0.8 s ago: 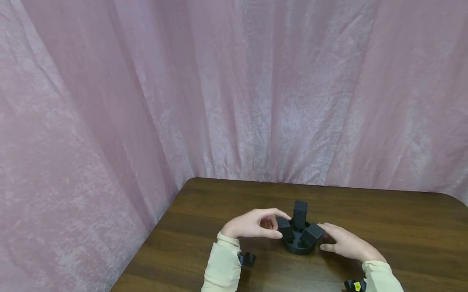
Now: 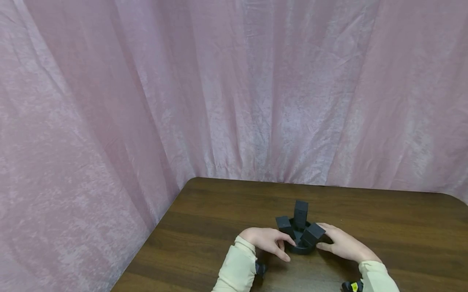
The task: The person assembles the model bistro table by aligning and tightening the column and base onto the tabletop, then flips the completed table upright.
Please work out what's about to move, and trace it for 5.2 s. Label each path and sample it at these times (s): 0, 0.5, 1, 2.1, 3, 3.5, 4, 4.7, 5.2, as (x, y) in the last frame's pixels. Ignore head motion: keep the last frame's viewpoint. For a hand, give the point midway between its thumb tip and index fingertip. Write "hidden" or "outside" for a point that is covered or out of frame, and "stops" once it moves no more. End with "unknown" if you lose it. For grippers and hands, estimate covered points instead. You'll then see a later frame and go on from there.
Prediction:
black three-legged model table: (300, 234) (299, 235) (299, 230) (299, 215) (298, 222) (301, 226) (301, 232) (303, 236) hidden
left hand: (289, 252) (281, 244) (283, 234) (282, 213) (285, 205) (288, 208) (290, 211) (292, 214) unknown
right hand: (308, 234) (309, 244) (309, 238) (309, 216) (306, 208) (307, 211) (305, 212) (307, 215) unknown

